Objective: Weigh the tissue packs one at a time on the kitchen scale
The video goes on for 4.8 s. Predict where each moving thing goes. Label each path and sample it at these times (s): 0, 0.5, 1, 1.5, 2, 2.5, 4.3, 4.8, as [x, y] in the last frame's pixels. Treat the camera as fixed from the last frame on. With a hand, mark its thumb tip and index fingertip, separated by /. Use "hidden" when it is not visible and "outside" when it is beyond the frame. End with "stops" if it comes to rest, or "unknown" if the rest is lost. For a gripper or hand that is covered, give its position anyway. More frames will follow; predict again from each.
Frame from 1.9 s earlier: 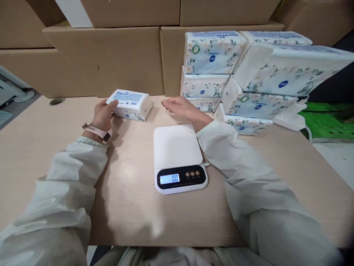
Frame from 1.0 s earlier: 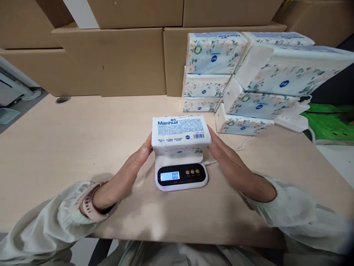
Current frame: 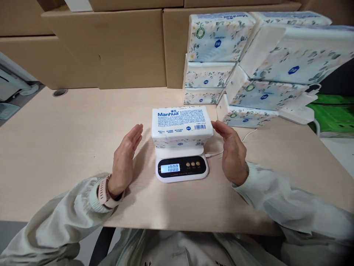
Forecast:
floral Manhua tissue pack: [181, 126] [181, 126] [181, 126] [181, 126] [181, 126] [181, 126] [128, 95] [123, 96]
left hand: [129, 138]/[140, 125] [127, 137]/[139, 124] [128, 138]/[140, 124] [130, 139]/[143, 125] [131, 140]/[144, 125] [132, 140]/[144, 126] [111, 86]/[116, 84] [156, 31]/[152, 25]

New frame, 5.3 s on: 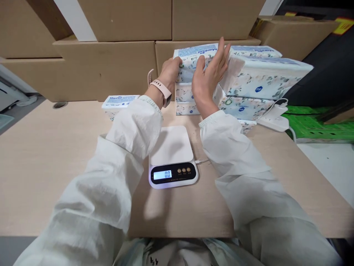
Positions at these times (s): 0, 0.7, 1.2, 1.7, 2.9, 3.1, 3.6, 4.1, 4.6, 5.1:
floral Manhua tissue pack: [195, 62] [166, 141] [167, 141] [167, 140] [167, 140] [167, 140] [167, 140] [167, 140] [165, 141] [153, 108]
left hand: [180, 57]/[186, 61] [147, 139]/[164, 128] [132, 154]/[145, 132] [131, 152]/[145, 132] unknown
right hand: [200, 53]/[221, 29] [185, 159]/[189, 130] [196, 157]/[197, 133] [197, 156]/[196, 133] [196, 156]/[194, 133] [195, 156]/[194, 133] [196, 153]/[194, 133] [194, 154]/[195, 133] [193, 156]/[193, 133] [172, 122]/[179, 96]

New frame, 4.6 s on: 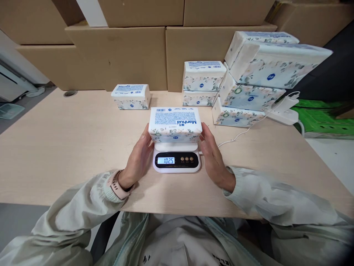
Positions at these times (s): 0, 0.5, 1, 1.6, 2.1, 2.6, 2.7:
floral Manhua tissue pack: [131, 97] [131, 97] [131, 97] [97, 98] [102, 98] stops
floral Manhua tissue pack: [175, 125] [165, 91] [161, 91] [135, 89] stops
floral Manhua tissue pack: [204, 76] [204, 76] [204, 76] [204, 76] [201, 75] [192, 64] [186, 73]
left hand: [148, 128]/[162, 115] [152, 93]/[156, 89] [155, 99]/[153, 94] [132, 96]/[127, 92] unknown
right hand: [200, 141]/[201, 121] [182, 106]/[189, 83] [164, 100]/[170, 86] [144, 95]/[146, 82] [202, 82]/[217, 65] [207, 78]/[217, 56] [205, 88]/[211, 62]

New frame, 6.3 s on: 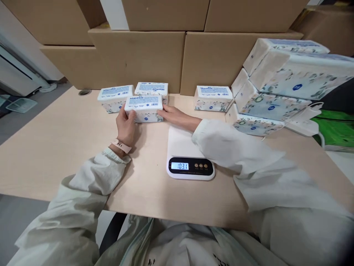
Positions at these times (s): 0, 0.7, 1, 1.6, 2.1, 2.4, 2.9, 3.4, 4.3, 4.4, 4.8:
floral Manhua tissue pack: [213, 98] [212, 97] [206, 96] [201, 103] [193, 131] stops
left hand: [136, 106]/[133, 102] [188, 91]/[183, 92] [192, 88]/[191, 90] [178, 107]/[190, 98] [153, 145]/[164, 126] [153, 143]/[163, 127] [155, 140]/[165, 127] unknown
right hand: [154, 110]/[151, 106] [201, 92]/[197, 92] [209, 91]/[213, 85] [221, 103]/[218, 85] [222, 161]/[229, 135] [223, 160]/[226, 137] [223, 159]/[225, 137] [223, 160]/[223, 137] stops

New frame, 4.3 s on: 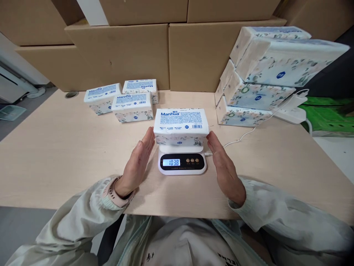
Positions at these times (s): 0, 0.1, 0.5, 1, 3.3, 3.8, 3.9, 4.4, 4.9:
floral Manhua tissue pack: [287, 64] [287, 64] [287, 64] [287, 64] hidden [196, 110] [184, 126] [183, 129] [183, 129]

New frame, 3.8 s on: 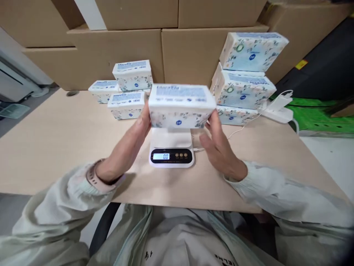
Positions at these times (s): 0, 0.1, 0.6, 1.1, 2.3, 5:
floral Manhua tissue pack: [181, 106] [173, 121] [173, 125] [173, 125] [173, 123] [120, 82]
floral Manhua tissue pack: [244, 89] [244, 89] [244, 89] [244, 89] [244, 89] [209, 94]
left hand: [147, 112]/[165, 97] [144, 133]/[161, 115] [129, 129]/[147, 114] [132, 130]/[149, 115] [135, 132]/[152, 118] [177, 83]/[203, 89]
right hand: [198, 135]/[206, 99] [187, 144]/[196, 113] [202, 144]/[202, 121] [207, 142]/[205, 120] [205, 139]/[203, 122] [229, 114]/[235, 90]

